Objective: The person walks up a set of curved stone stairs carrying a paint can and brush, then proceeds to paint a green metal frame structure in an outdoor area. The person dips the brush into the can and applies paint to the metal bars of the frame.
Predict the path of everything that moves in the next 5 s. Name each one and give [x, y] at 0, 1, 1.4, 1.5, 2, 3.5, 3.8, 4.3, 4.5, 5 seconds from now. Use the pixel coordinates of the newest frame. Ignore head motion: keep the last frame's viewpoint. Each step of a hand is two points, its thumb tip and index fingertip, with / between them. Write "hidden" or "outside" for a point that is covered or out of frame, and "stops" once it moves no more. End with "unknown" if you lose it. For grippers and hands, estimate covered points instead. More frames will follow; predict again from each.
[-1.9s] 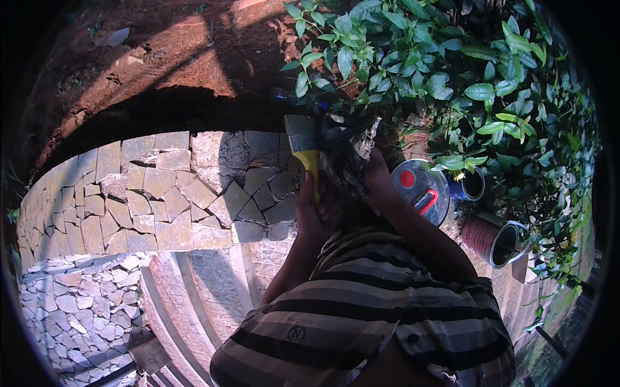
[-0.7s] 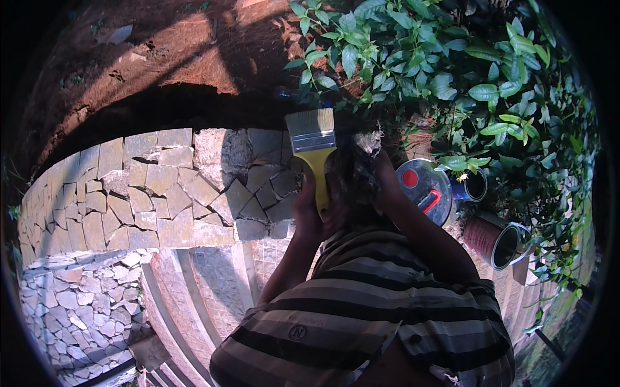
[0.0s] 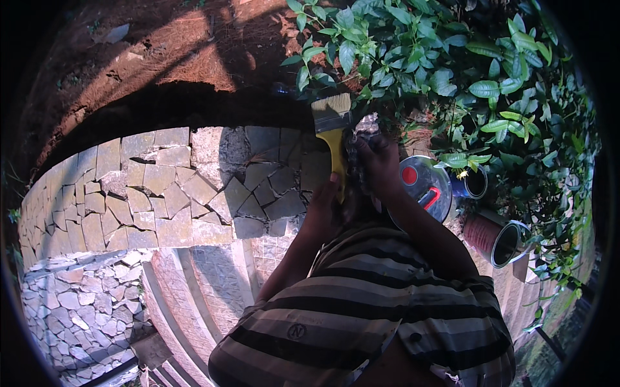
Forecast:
yellow-handled paintbrush: [333, 137] [343, 140] [319, 142] [356, 145] [496, 276] [322, 325] [301, 338] [272, 382] [265, 383] outside
open red paint can with white handle: [494, 239] [494, 239] [494, 239] [494, 239] [494, 239] [471, 306] [424, 345] [374, 381] outside outside
dark stained rag: [362, 155] [382, 157] hidden hidden hidden hidden hidden hidden hidden hidden
left hand: [331, 172]/[349, 190] [347, 189]/[347, 203] [324, 178]/[334, 198] [346, 185]/[350, 203] [418, 292]/[432, 286] [484, 317]/[493, 309] [432, 356]/[437, 349] outside outside outside
right hand: [355, 140]/[352, 145] [391, 137]/[384, 130] [371, 169]/[371, 144] [374, 196]/[365, 157] [489, 274]/[500, 271] [323, 323]/[318, 320] [304, 339]/[300, 335] [274, 383]/[271, 380] [269, 386]/[265, 381] outside/[250, 386]

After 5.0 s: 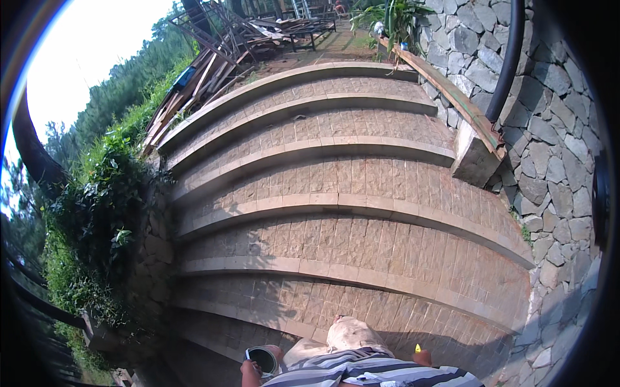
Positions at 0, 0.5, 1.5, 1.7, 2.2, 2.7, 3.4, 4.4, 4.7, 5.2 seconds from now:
yellow-handled paintbrush: [418, 349] [375, 194] [347, 82] [349, 78] [359, 78] [351, 44] [357, 29] [351, 10] [350, 9] [359, 16]
open red paint can with white handle: [263, 360] [259, 288] [247, 155] [257, 140] [265, 106] [268, 69] [293, 49] [314, 27] [318, 25] [323, 19]
left hand: [250, 359]/[253, 361] [244, 283]/[247, 284] [237, 145]/[239, 146] [245, 128]/[248, 129] [254, 95]/[255, 96] [262, 60]/[263, 60] [288, 41]/[288, 41] [307, 19]/[309, 20] [314, 19]/[316, 20] [319, 13]/[320, 14]
right hand: [413, 354]/[417, 353] [368, 196]/[375, 196] [342, 81]/[347, 83] [343, 78]/[350, 80] [353, 78]/[358, 80] [348, 43]/[354, 44] [355, 30]/[359, 30] [350, 10]/[351, 10] [350, 9]/[350, 9] [358, 16]/[359, 16]

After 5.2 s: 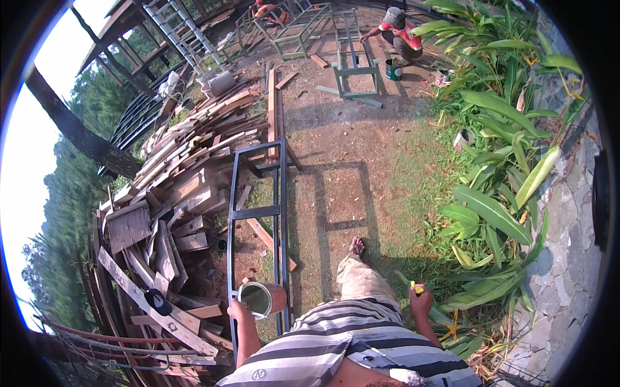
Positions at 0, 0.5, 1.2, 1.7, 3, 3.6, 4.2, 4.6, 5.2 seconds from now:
yellow-handled paintbrush: [417, 288] [390, 155] [367, 109] [340, 54] [295, 17] [275, 17] stops
open red paint can with white handle: [262, 299] [261, 201] [254, 96] [261, 85] [266, 28] [271, 15] stops
left hand: [234, 298]/[239, 301] [231, 195]/[236, 198] [240, 95]/[240, 98] [248, 85]/[250, 84] [258, 29]/[261, 29] [269, 15]/[271, 16] [270, 15]/[274, 17] [267, 16]/[271, 17] [265, 18]/[269, 20]
right hand: [412, 289]/[417, 287] [389, 155]/[393, 153] [363, 108]/[371, 110] [338, 54]/[343, 54] [297, 15]/[298, 16] [276, 16]/[276, 17] stops

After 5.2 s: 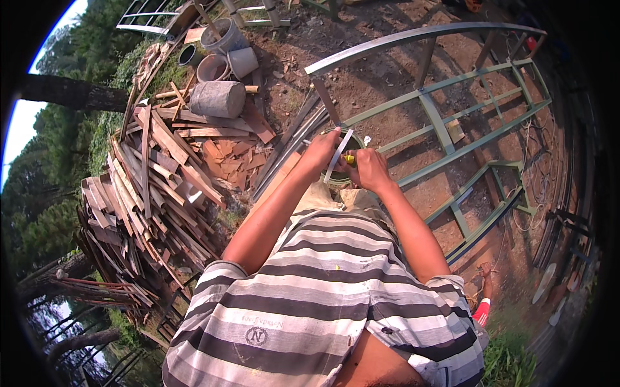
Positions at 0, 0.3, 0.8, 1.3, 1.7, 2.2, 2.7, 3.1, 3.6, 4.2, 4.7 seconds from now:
yellow-handled paintbrush: [348, 159] [349, 158] [371, 151] [353, 94] [374, 58] [411, 44] [361, 50] [399, 39] [464, 41] [462, 34] [375, 45]
open red paint can with white handle: [341, 157] [341, 156] [333, 155] [293, 145] [248, 159] [243, 204] [249, 225] [252, 211] [249, 201] [247, 210] [253, 208]
left hand: [335, 127]/[344, 144] [333, 128]/[343, 144] [316, 126]/[327, 139] [259, 134]/[272, 140] [220, 165]/[232, 165] [214, 226]/[220, 223] [228, 243]/[232, 242] [228, 233]/[232, 233] [228, 229]/[231, 231] [234, 235]/[235, 236] [228, 231]/[234, 231]
right hand: [348, 164]/[350, 158] [348, 162]/[352, 157] [396, 148]/[391, 147] [368, 95]/[367, 92] [377, 57]/[380, 58] [412, 42]/[414, 43] [370, 52]/[373, 48] [402, 47]/[406, 42] [467, 44]/[468, 44] [462, 37]/[465, 35] [383, 40]/[387, 41]

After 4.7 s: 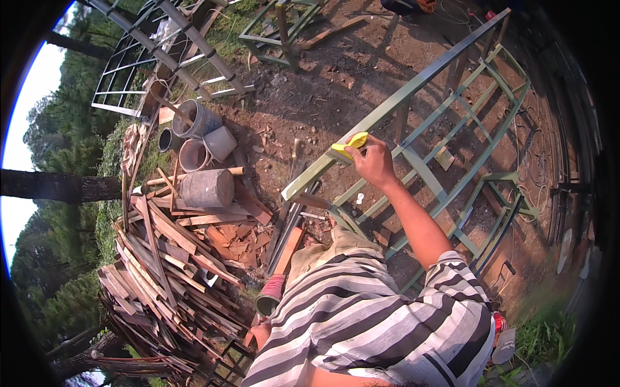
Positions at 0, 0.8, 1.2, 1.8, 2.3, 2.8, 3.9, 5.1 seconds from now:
yellow-handled paintbrush: [347, 148] [299, 145] [436, 79] [424, 115] [430, 105] [328, 186] [293, 197] [309, 155]
open red paint can with white handle: [271, 294] [277, 309] [282, 310] [264, 300] [269, 295] [276, 309] [276, 308] [286, 318]
left hand: [255, 318]/[260, 318] [268, 335]/[270, 332] [276, 331]/[279, 332] [252, 324]/[255, 325] [253, 326]/[255, 323] [263, 330]/[265, 327] [269, 328]/[271, 325] [281, 333]/[283, 329]
right hand: [354, 140]/[359, 136] [296, 135]/[307, 127] [432, 80]/[437, 78] [436, 121]/[431, 123] [430, 109]/[430, 108] [337, 189]/[338, 181] [290, 195]/[292, 191] [301, 153]/[307, 147]

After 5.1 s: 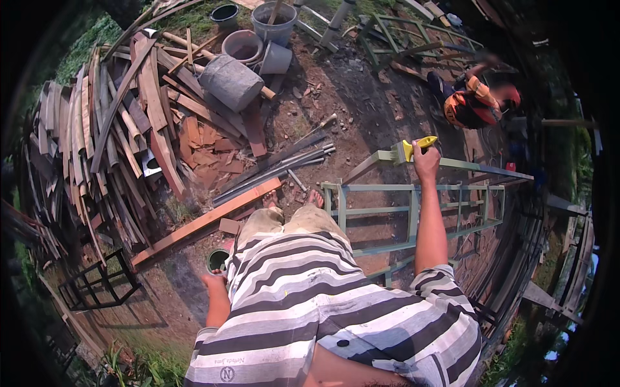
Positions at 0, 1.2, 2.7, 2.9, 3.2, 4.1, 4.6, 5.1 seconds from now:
yellow-handled paintbrush: [415, 147] [391, 131] [478, 172] [420, 165] [476, 170] [460, 180] [388, 186] [363, 285]
open red paint can with white handle: [220, 260] [231, 280] [204, 244] [204, 243] [205, 240] [208, 233] [189, 223] [201, 200]
left hand: [205, 273]/[211, 270] [221, 293]/[227, 291] [183, 262]/[188, 263] [191, 270]/[197, 271] [194, 271]/[201, 272] [187, 257]/[187, 253] [166, 234]/[169, 234] [186, 192]/[191, 194]
right hand: [414, 141]/[416, 142] [392, 121]/[398, 127] [474, 170]/[475, 171] [421, 172]/[427, 164] [480, 168]/[479, 172] [455, 180]/[458, 179] [395, 197]/[392, 194] [368, 292]/[364, 290]

